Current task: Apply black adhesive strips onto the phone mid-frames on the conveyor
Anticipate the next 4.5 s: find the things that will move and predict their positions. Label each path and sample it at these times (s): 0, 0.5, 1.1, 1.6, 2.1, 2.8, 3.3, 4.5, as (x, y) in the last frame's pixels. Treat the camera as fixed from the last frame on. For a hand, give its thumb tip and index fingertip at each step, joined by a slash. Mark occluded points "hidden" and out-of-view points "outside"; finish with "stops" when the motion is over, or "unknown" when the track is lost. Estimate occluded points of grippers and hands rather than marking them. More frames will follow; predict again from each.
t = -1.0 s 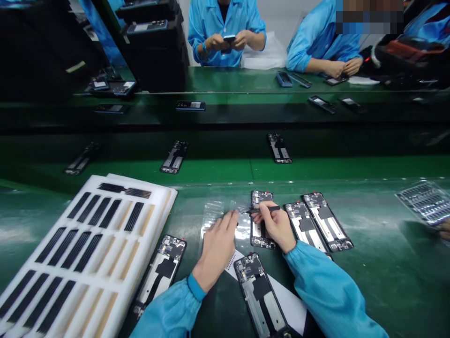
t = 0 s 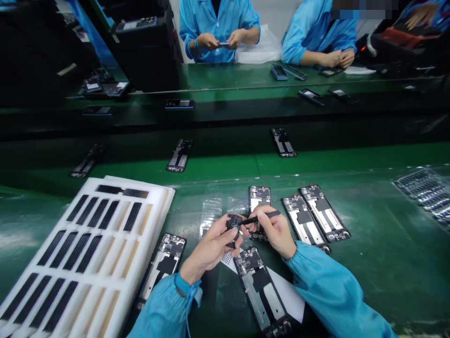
black tweezers: (259, 218) (268, 209) (262, 243) (254, 242) (255, 238) (264, 251) (265, 262) outside
small black adhesive piece: (233, 224) (228, 223) (215, 264) hidden hidden (224, 298) (237, 314) hidden
left hand: (241, 229)/(244, 223) (232, 230)/(235, 220) (212, 288)/(234, 254) (214, 282)/(234, 253) (216, 281)/(235, 252) (226, 310)/(232, 289) (241, 318)/(246, 290) outside/(288, 324)
right hand: (258, 212)/(251, 218) (272, 205)/(263, 212) (255, 243)/(249, 247) (248, 243)/(243, 248) (250, 237)/(240, 238) (259, 250)/(249, 245) (258, 264)/(250, 261) outside/(299, 330)

